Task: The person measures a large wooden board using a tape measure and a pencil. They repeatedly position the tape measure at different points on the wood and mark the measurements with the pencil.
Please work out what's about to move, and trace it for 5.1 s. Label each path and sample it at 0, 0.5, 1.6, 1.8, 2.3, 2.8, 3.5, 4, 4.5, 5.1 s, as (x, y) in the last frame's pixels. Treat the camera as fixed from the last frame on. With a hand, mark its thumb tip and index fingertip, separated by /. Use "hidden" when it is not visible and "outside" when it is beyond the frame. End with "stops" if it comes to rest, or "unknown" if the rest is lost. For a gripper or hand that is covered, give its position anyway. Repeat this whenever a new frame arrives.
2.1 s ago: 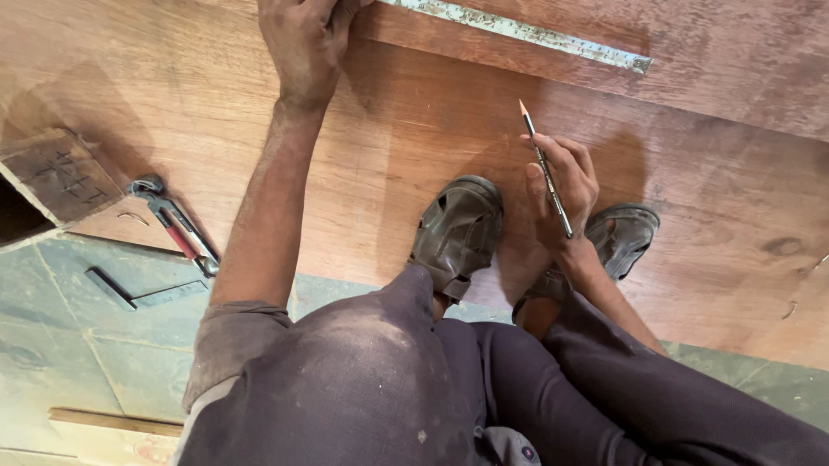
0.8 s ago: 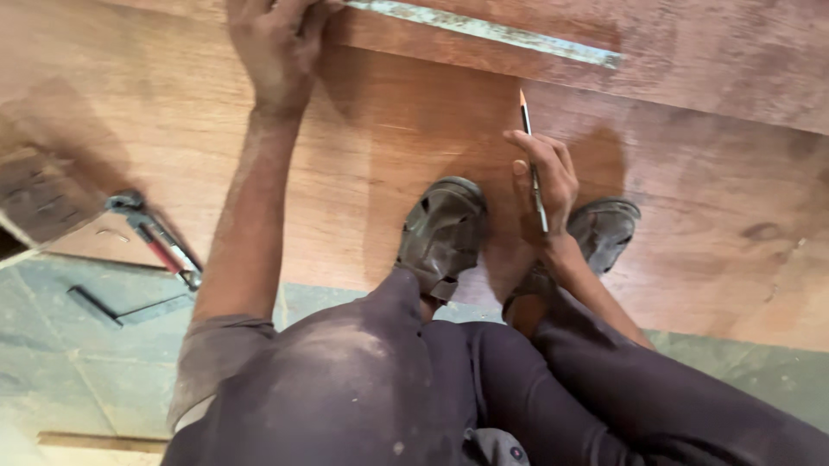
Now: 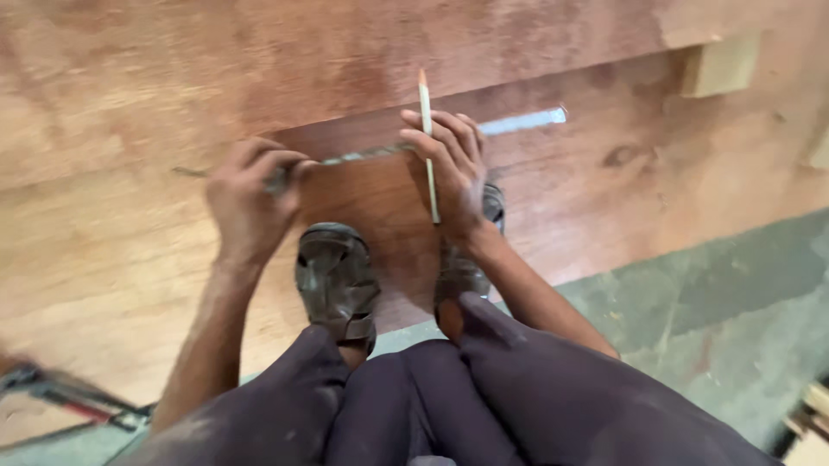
tape measure with worn white blade: (382, 151) (412, 128) (438, 89) (436, 85) (427, 90) (417, 72) (392, 65) stops
black and white striped pencil: (429, 145) (469, 113) (530, 74) (530, 72) (525, 81) (478, 139) (384, 133) (371, 130) (470, 76) (377, 115)
left hand: (307, 165)/(299, 161) (300, 157)/(289, 152) (241, 152)/(238, 156) (240, 149)/(236, 152) (245, 138)/(245, 138) (238, 130)/(230, 129) (234, 119)/(227, 122) (240, 117)/(230, 121) stops
right hand: (409, 151)/(410, 135) (450, 113)/(450, 110) (521, 72)/(515, 58) (524, 69)/(517, 55) (529, 73)/(523, 56) (459, 122)/(442, 99) (350, 119)/(337, 106) (339, 115)/(326, 105) (438, 48)/(434, 31) (343, 106)/(332, 98)

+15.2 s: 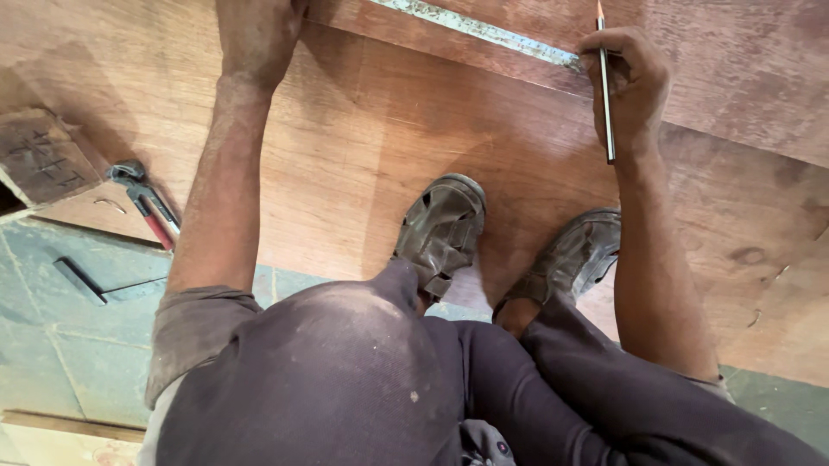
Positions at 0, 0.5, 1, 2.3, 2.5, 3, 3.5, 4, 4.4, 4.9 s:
tape measure with worn white blade: (460, 23) (452, 26) (445, 29) outside outside (471, 0) (473, 3) (480, 9) stops
black and white striped pencil: (605, 82) (637, 175) (581, 205) (596, 215) (535, 243) (467, 166) (472, 162) (476, 165) stops
right hand: (592, 55)/(588, 51) (631, 133)/(630, 125) (579, 185)/(576, 161) (579, 177)/(570, 160) (511, 204)/(494, 182) (451, 142)/(447, 120) (458, 135)/(453, 121) (462, 137)/(459, 122) (465, 135)/(461, 120) (473, 139)/(462, 127)

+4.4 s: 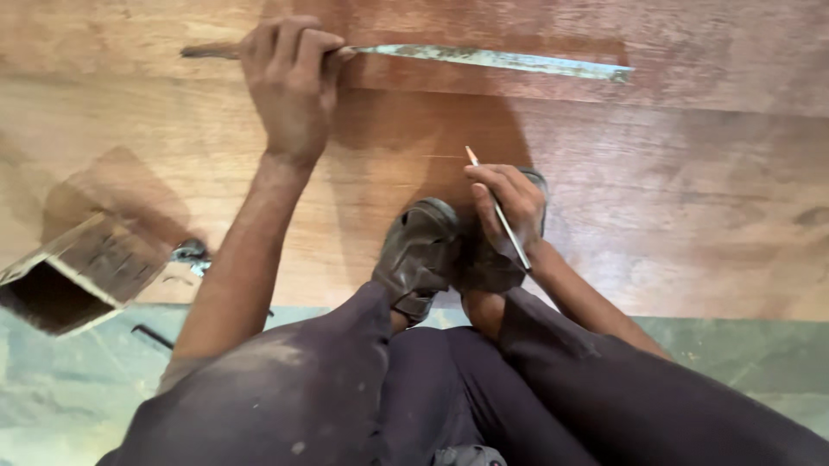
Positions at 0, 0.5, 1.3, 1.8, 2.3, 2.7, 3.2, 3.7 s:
tape measure with worn white blade: (475, 57) (472, 58) (444, 251) (431, 236) (340, 154) (314, 15) (311, 10) (303, 10)
black and white striped pencil: (497, 208) (502, 214) (539, 125) (547, 127) (522, 170) (513, 187) (499, 147) (482, 91)
left hand: (348, 51)/(334, 46) (343, 66)/(334, 60) (476, 235)/(467, 232) (465, 238)/(457, 233) (367, 141)/(346, 127) (351, 30)/(301, 15) (345, 19)/(313, 17) (342, 22)/(321, 16)
right hand: (479, 183)/(473, 170) (488, 193)/(475, 178) (511, 117)/(519, 108) (506, 116)/(536, 110) (505, 120)/(513, 108) (479, 151)/(477, 151) (470, 116)/(474, 118) (455, 85)/(482, 98)

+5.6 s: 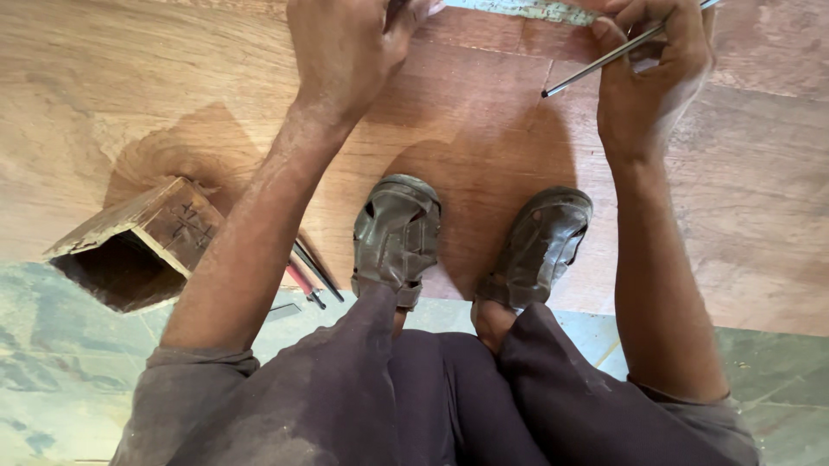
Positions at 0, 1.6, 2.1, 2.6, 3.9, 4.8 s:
tape measure with worn white blade: (499, 5) (509, 8) (502, 8) (499, 4) outside outside

